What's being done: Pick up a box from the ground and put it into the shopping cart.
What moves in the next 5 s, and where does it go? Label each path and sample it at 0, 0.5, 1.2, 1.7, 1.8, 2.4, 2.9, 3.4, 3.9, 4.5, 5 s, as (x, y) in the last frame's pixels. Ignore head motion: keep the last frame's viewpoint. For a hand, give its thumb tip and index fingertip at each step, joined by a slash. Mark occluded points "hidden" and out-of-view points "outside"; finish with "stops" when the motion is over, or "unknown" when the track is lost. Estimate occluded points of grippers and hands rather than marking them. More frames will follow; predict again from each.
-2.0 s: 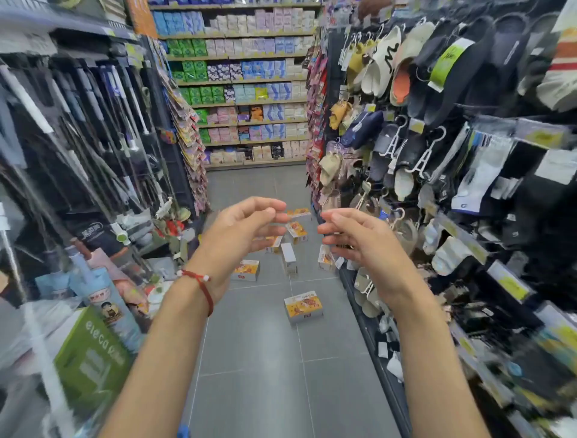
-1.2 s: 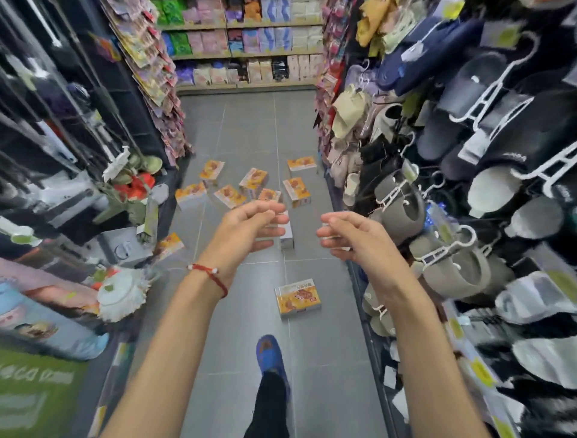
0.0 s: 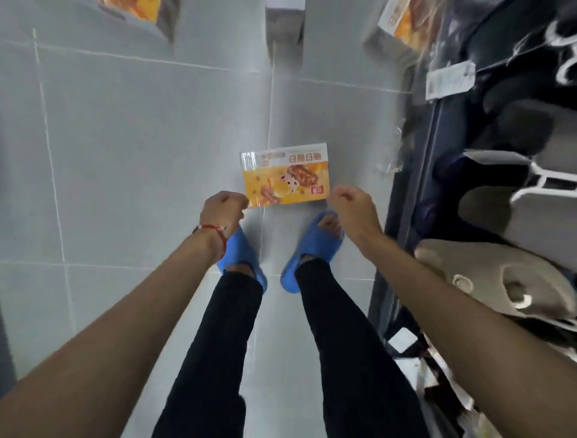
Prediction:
yellow and white snack box: (286, 175) (285, 174) (280, 171) (274, 175) (267, 179) outside hidden hidden hidden hidden outside
left hand: (246, 202)/(250, 202) (261, 170)/(259, 175) (251, 157)/(252, 172) (245, 164)/(228, 157) (233, 164)/(217, 160) unknown
right hand: (334, 197)/(329, 199) (320, 163)/(316, 171) (316, 162)/(314, 167) (299, 159)/(308, 151) (293, 157)/(309, 146) unknown

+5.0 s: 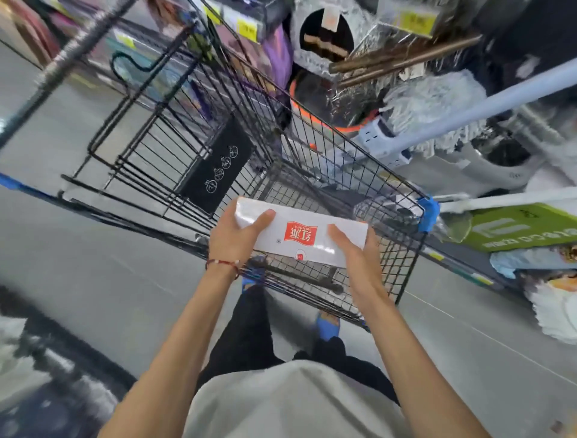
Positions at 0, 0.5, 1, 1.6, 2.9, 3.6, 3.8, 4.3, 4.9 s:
yellow and white snack box: (300, 234) (266, 230) (252, 246) (250, 248) (262, 253) (262, 253) (262, 253) hidden hidden
left hand: (270, 212)/(256, 204) (253, 205)/(240, 202) (240, 225)/(227, 219) (240, 226)/(227, 219) (256, 232)/(266, 228) outside outside outside outside
right hand: (330, 229)/(345, 221) (281, 230)/(305, 229) (267, 246)/(287, 245) (268, 247)/(285, 244) (296, 283)/(301, 277) outside outside outside outside

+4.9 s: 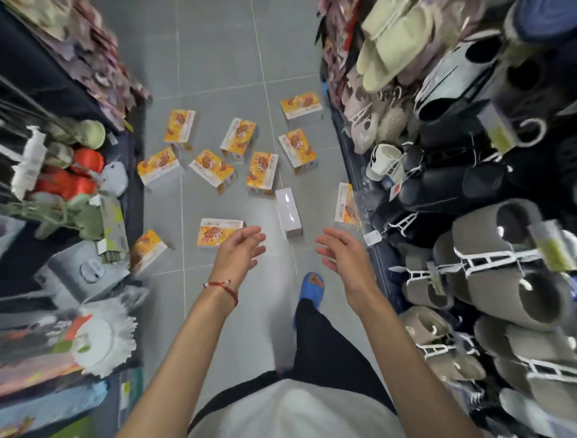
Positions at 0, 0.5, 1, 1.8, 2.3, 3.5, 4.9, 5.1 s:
yellow and white snack box: (288, 212) (288, 212) (288, 212) (288, 210) (289, 210) (305, 111) (357, 338) outside
left hand: (261, 236)/(264, 229) (279, 126)/(283, 126) (277, 134)/(282, 135) (297, 185)/(286, 191) (292, 188)/(291, 192) (283, 79)/(284, 91) (416, 319)/(415, 309) (405, 432)/(404, 426)
right hand: (321, 239)/(319, 232) (323, 140)/(322, 136) (312, 156)/(311, 156) (304, 222)/(299, 227) (299, 215)/(297, 219) (329, 106)/(343, 114) (362, 415)/(368, 411) outside

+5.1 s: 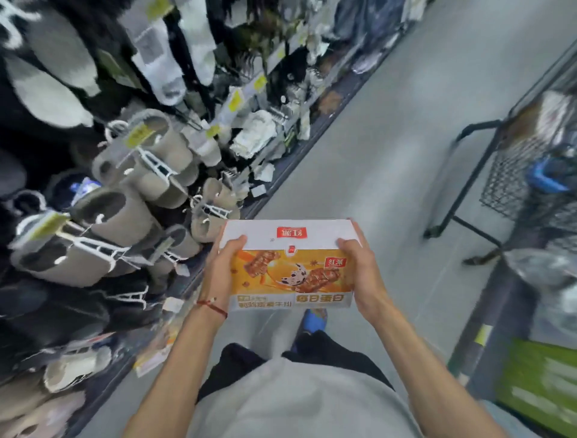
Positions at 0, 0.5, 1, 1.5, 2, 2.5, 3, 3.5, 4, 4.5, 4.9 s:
yellow and white snack box: (290, 264) (420, 175) (509, 88) outside outside outside outside outside (575, 126) (570, 130) (575, 130)
left hand: (246, 242)/(249, 238) (397, 136)/(392, 136) (510, 42)/(503, 53) outside outside outside outside outside outside (575, 116)/outside outside
right hand: (338, 243)/(335, 224) (472, 178)/(473, 168) (552, 105)/(551, 111) outside outside outside outside outside outside/(571, 160) outside/(565, 156) outside/(575, 134)

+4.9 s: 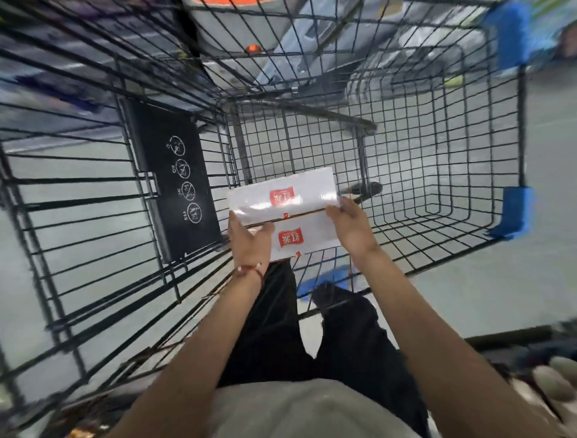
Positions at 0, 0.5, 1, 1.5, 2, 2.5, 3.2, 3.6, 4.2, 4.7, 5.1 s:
left hand: (273, 224)/(235, 210) (430, 277)/(421, 246) outside outside outside outside outside outside outside outside outside
right hand: (329, 207)/(325, 204) (496, 287)/(488, 266) outside outside outside outside outside outside outside outside outside

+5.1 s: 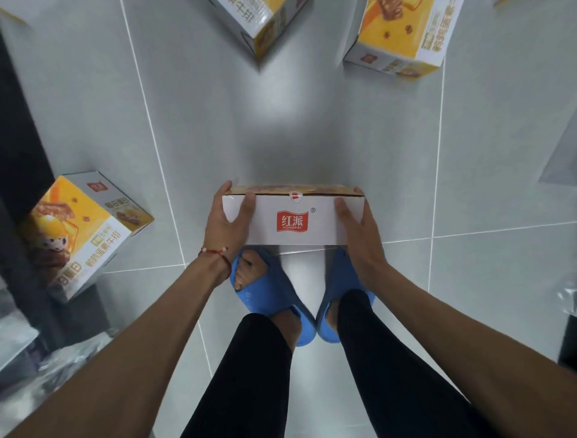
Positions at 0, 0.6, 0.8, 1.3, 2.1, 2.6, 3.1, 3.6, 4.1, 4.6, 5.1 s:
yellow and white snack box: (293, 217) (296, 399) hidden hidden hidden hidden hidden hidden hidden outside outside
left hand: (249, 194)/(231, 183) (120, 354)/(105, 300) unknown
right hand: (337, 199)/(341, 191) (511, 346)/(472, 251) unknown

